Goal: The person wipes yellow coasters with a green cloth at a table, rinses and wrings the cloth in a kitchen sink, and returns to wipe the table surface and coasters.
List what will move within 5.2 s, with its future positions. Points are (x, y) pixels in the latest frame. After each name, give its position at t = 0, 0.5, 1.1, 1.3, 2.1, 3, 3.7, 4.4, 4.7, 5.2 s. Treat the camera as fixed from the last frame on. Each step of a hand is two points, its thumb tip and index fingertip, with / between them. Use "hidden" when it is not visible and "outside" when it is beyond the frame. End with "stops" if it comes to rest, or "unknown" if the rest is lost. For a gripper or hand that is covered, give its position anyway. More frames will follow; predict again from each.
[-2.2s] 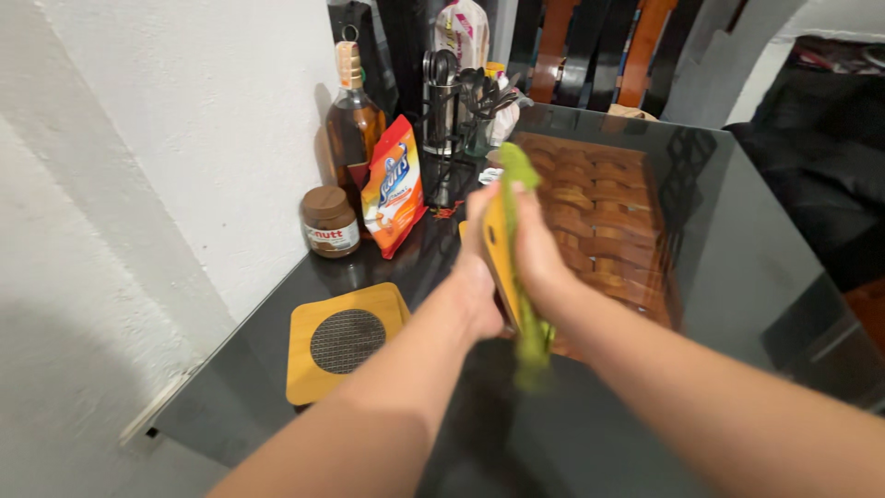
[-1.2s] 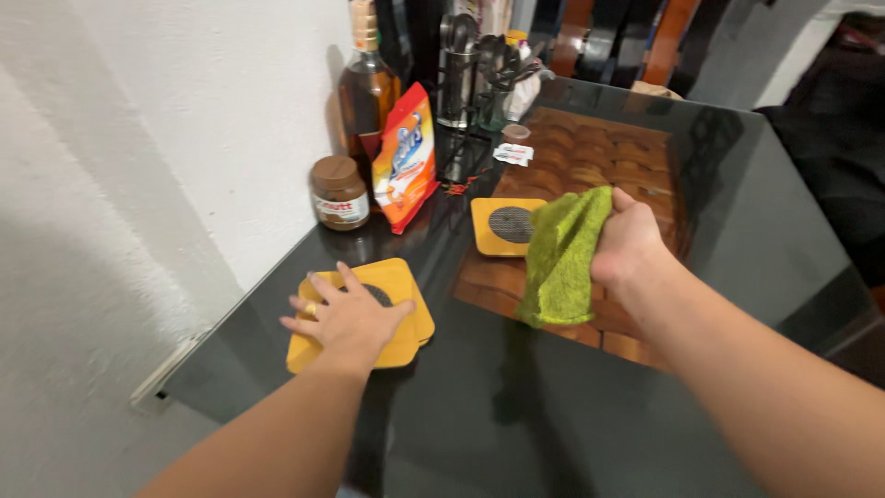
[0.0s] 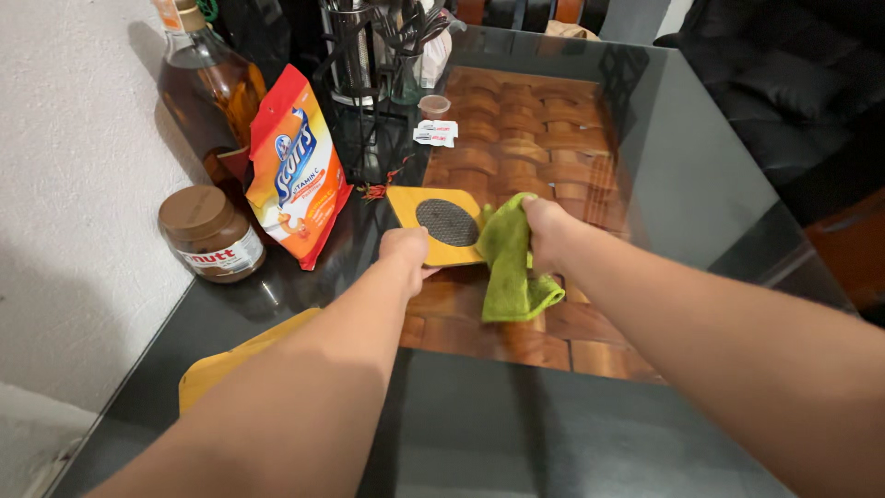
green cloth: (512, 263) (549, 291) (609, 228) (582, 252) (616, 311) (592, 304) (542, 465) (435, 469) outside outside
yellow coaster with mesh center: (445, 224) (469, 258) (513, 277) (560, 347) (529, 277) (490, 301) (438, 304) hidden outside outside
left hand: (426, 230)/(428, 229) (436, 195)/(487, 199) (456, 162)/(518, 170) (441, 162)/(511, 163) (451, 216)/(429, 207) (435, 135)/(521, 163) (380, 164)/(463, 168) (227, 286)/(331, 295) (300, 308)/(210, 361) (268, 368)/(239, 374)
right hand: (527, 200)/(505, 220) (511, 193)/(488, 207) (500, 184)/(495, 160) (476, 195)/(482, 163) (563, 182)/(579, 213) (494, 165)/(460, 167) (473, 240)/(433, 243) (464, 313)/(476, 307) (348, 306)/(352, 307) (348, 318)/(361, 320)

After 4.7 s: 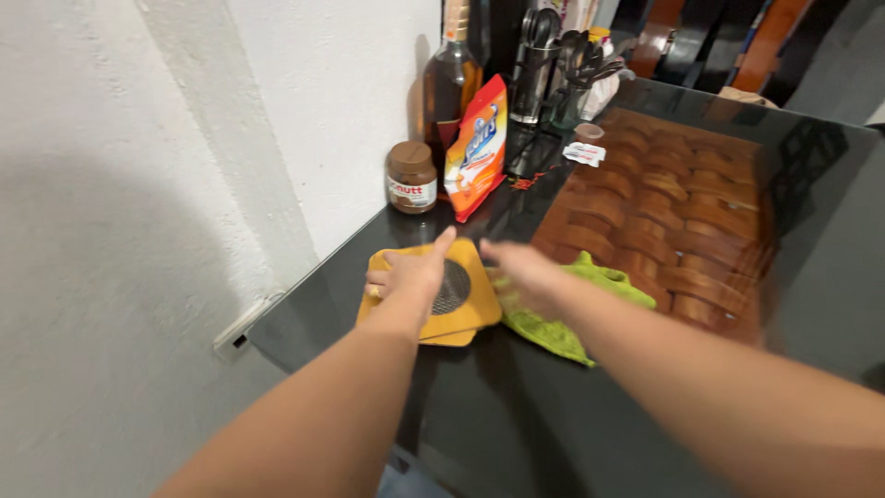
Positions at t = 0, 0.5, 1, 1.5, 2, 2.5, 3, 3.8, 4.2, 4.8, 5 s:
green cloth: (574, 311) (574, 311) (574, 311) (574, 311) (572, 273) (431, 267) (388, 342) (514, 291) (450, 322) (469, 392) (533, 400)
yellow coaster with mesh center: (442, 286) (440, 287) (458, 260) (458, 268) (398, 248) (389, 237) (401, 249) (403, 254) (404, 258) (398, 253) (398, 253)
stack of yellow coasters: (445, 338) (445, 338) (453, 253) (454, 258) (397, 257) (388, 248) (400, 259) (402, 266) (403, 270) (394, 262) (394, 262)
left hand: (457, 233)/(384, 255) (413, 278)/(388, 282) (445, 253)/(404, 233) (446, 272)/(413, 250) (371, 236)/(378, 234) (360, 227)/(371, 223) (379, 241)/(384, 240) (380, 239)/(371, 260) (392, 244)/(357, 257) (505, 278)/(488, 255) (536, 294)/(525, 270)
right hand: (486, 247)/(484, 256) (478, 264)/(483, 274) (496, 214)/(483, 214) (500, 219)/(493, 223) (533, 280)/(542, 248) (412, 324)/(423, 312) (388, 427)/(360, 386) (589, 228)/(595, 229) (459, 346)/(468, 300) (449, 403)/(462, 342) (523, 413)/(523, 352)

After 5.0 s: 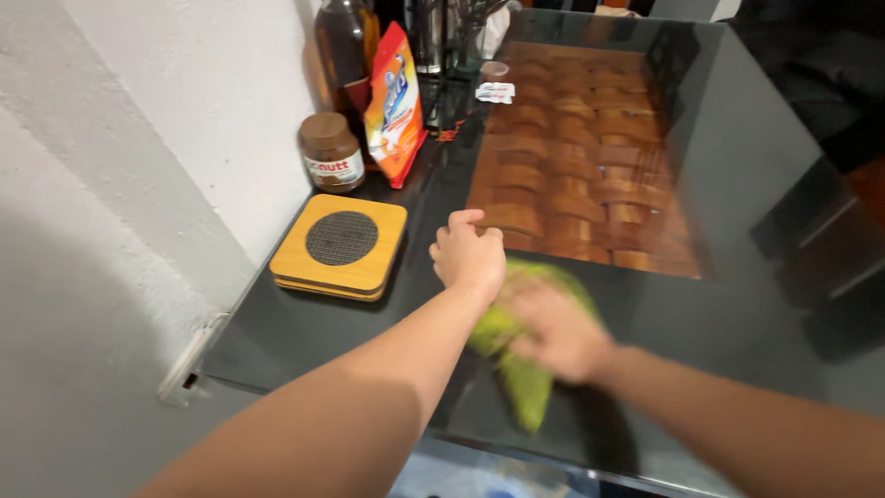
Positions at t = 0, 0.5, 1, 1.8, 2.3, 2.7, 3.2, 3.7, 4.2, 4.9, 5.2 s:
green cloth: (528, 329) (615, 297) (543, 248) (658, 252) outside (822, 415) (422, 374) (604, 309) outside (731, 335) (638, 268)
left hand: (492, 235)/(476, 216) (626, 326)/(630, 276) (562, 259)/(550, 231) (694, 257)/(683, 242) outside (855, 463)/(844, 412) (434, 335)/(405, 300) (623, 308)/(584, 271) outside (704, 320)/(647, 284) (627, 251)/(567, 232)
right hand: (510, 348)/(494, 294) (658, 267)/(640, 240) (633, 238)/(617, 219) (756, 217)/(735, 204) outside outside/(883, 312) (746, 342)/(714, 309) (842, 345)/(804, 305) outside outside (842, 246)/(807, 220)

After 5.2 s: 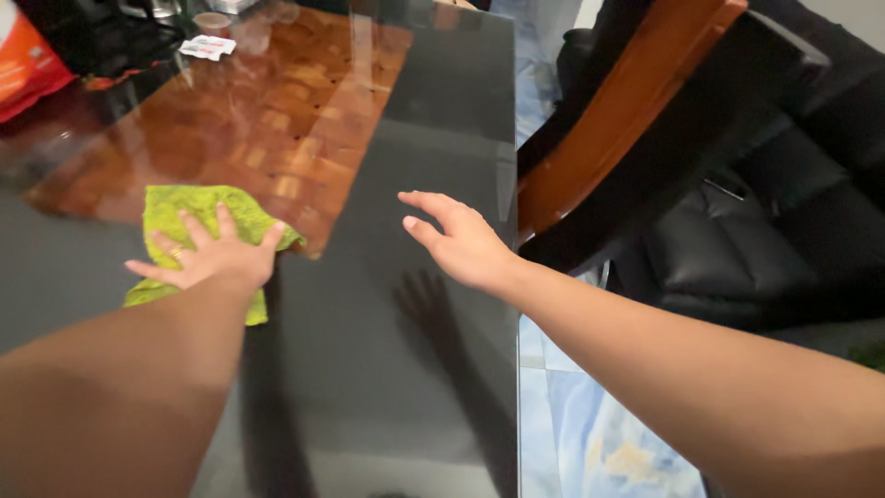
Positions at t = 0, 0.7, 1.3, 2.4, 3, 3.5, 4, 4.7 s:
green cloth: (207, 242) (432, 237) (403, 293) (173, 329) (358, 105) (144, 174) (311, 209) (367, 195)
left hand: (280, 228)/(221, 205) (495, 246)/(450, 211) (365, 228)/(339, 216) (206, 186)/(170, 189) (216, 170)/(183, 173) (141, 209)/(108, 214) (240, 239)/(195, 226) (402, 245)/(385, 243)
right hand: (411, 223)/(403, 197) (474, 201)/(460, 182) (389, 331)/(355, 301) (216, 351)/(140, 331) (318, 92)/(331, 81) (106, 225)/(73, 183) (290, 247)/(256, 217) (394, 115)/(368, 82)

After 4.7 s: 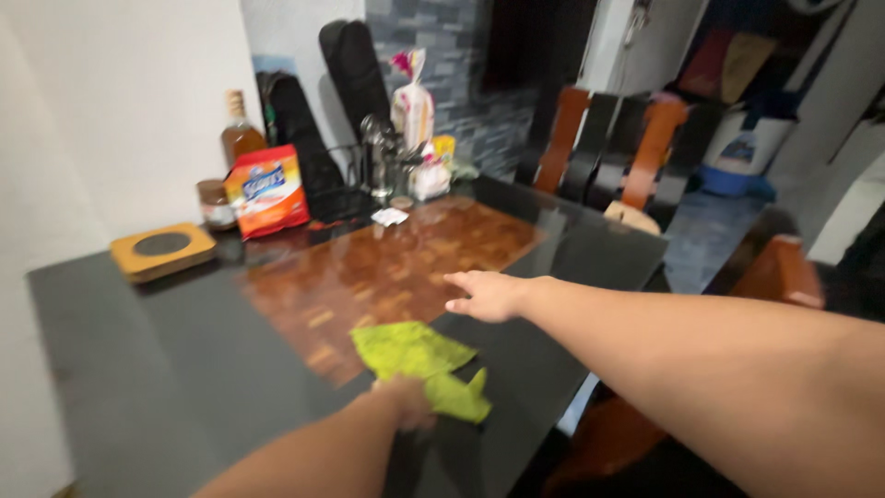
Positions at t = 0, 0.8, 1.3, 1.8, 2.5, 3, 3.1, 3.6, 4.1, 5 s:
green cloth: (419, 364) (423, 374) (464, 327) (477, 319) (516, 300) (567, 292) (572, 274) (568, 276) (587, 275) (584, 300)
left hand: (426, 426)/(417, 416) (452, 411)/(418, 372) (496, 347)/(461, 316) (501, 325)/(473, 314) (465, 299)/(456, 296) (483, 291)/(467, 290) (483, 288)/(466, 289) (521, 271)/(497, 271) (562, 262)/(537, 262) (557, 272)/(533, 273)
right hand: (450, 306)/(448, 275) (499, 238)/(480, 218) (514, 238)/(487, 227) (502, 284)/(480, 277) (520, 315)/(497, 291) (581, 312)/(552, 292) (576, 295)/(553, 274) (580, 295)/(555, 272) (602, 292)/(579, 271) (607, 320)/(587, 311)

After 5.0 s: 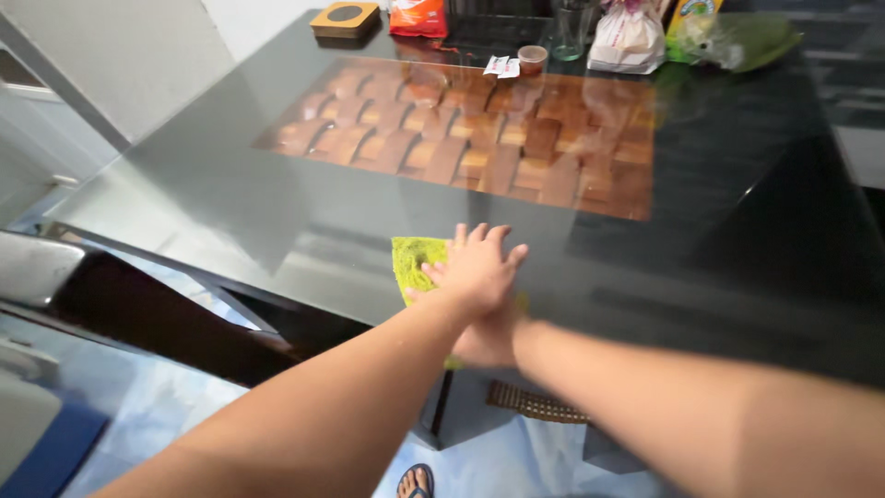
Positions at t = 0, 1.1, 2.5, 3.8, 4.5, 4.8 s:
green cloth: (436, 284) (411, 210) (579, 150) (772, 159) (701, 231) (641, 313)
left hand: (524, 250)/(505, 226) (498, 163)/(480, 158) (564, 142)/(548, 136) (645, 131)/(625, 126) (706, 220)/(681, 211) (663, 276)/(636, 257)
right hand: (428, 331)/(408, 290) (409, 266)/(386, 225) (547, 175)/(556, 145) (727, 158)/(764, 131) (666, 267)/(669, 235) (630, 375)/(622, 324)

